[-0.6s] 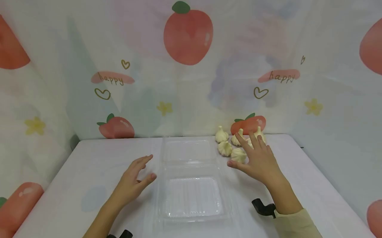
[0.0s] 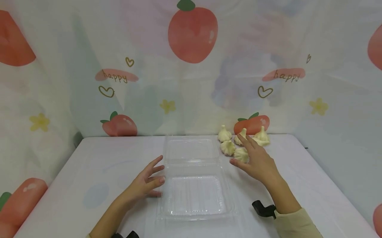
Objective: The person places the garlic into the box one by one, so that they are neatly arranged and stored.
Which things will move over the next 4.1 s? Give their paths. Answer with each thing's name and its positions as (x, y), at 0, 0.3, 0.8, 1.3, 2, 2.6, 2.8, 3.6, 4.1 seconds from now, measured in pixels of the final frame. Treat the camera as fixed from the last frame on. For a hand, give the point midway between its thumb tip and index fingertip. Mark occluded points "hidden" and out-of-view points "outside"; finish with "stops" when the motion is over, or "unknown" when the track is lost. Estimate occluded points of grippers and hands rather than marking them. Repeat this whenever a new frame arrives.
white garlic bulb: (241, 155) (241, 155) (241, 155) (241, 155) (240, 159) (237, 158) (236, 155) (224, 157) (213, 164)
left hand: (171, 167) (172, 171) (173, 179) (173, 175) (174, 176) stops
right hand: (240, 147) (242, 148) (244, 150) (243, 153) (244, 156) (243, 155) (241, 153) (229, 156) (219, 165)

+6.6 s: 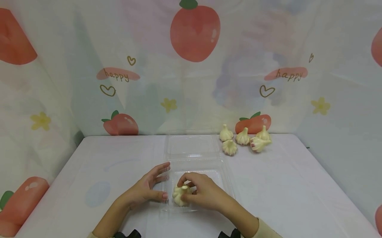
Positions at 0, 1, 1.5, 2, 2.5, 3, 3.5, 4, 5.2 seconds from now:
right hand: (188, 192) (183, 193) (187, 184) (199, 169) (214, 156) (228, 147) (234, 145) (239, 144) (238, 148)

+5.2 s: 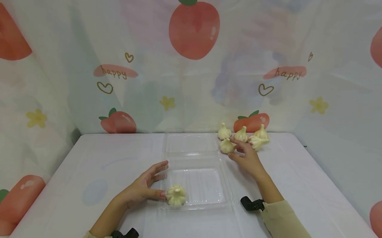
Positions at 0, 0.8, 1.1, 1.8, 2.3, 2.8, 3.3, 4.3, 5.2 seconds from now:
white garlic bulb: (227, 147) (224, 152) (224, 155) (227, 154) (230, 149) (230, 147) (229, 146) (214, 159) (204, 178)
right hand: (237, 147) (232, 151) (232, 151) (236, 150) (239, 146) (237, 144) (238, 142) (222, 156) (213, 175)

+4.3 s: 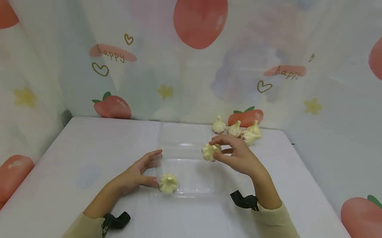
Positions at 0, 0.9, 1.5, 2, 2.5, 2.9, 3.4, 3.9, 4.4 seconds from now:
white garlic bulb: (211, 152) (200, 169) (193, 179) (190, 184) stops
right hand: (218, 150) (208, 168) (201, 176) (198, 182) (195, 183) (195, 184) (194, 183) (200, 177) (221, 157)

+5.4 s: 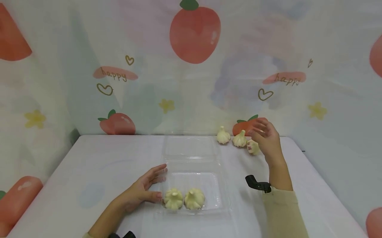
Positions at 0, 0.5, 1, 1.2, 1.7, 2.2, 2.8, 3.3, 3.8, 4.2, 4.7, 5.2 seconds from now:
purple-tinged garlic bulb: (252, 147) (252, 147) (256, 147) (256, 147) (256, 147) (252, 150) (248, 155) (247, 160) (242, 150) (234, 143) (230, 153) (224, 161)
right hand: (258, 125) (267, 133) (265, 137) (263, 138) (264, 140) (263, 140) (255, 148) (249, 150) (245, 146) (237, 141) (234, 154) (227, 161)

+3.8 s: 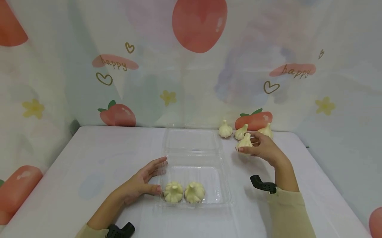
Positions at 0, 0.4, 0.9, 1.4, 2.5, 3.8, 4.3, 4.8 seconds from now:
purple-tinged garlic bulb: (245, 145) (237, 138) (234, 148) (227, 156) (224, 168) (213, 185) (213, 190) (213, 188)
right hand: (248, 141) (241, 136) (237, 149) (230, 157) (227, 170) (216, 186) (217, 192) (214, 191)

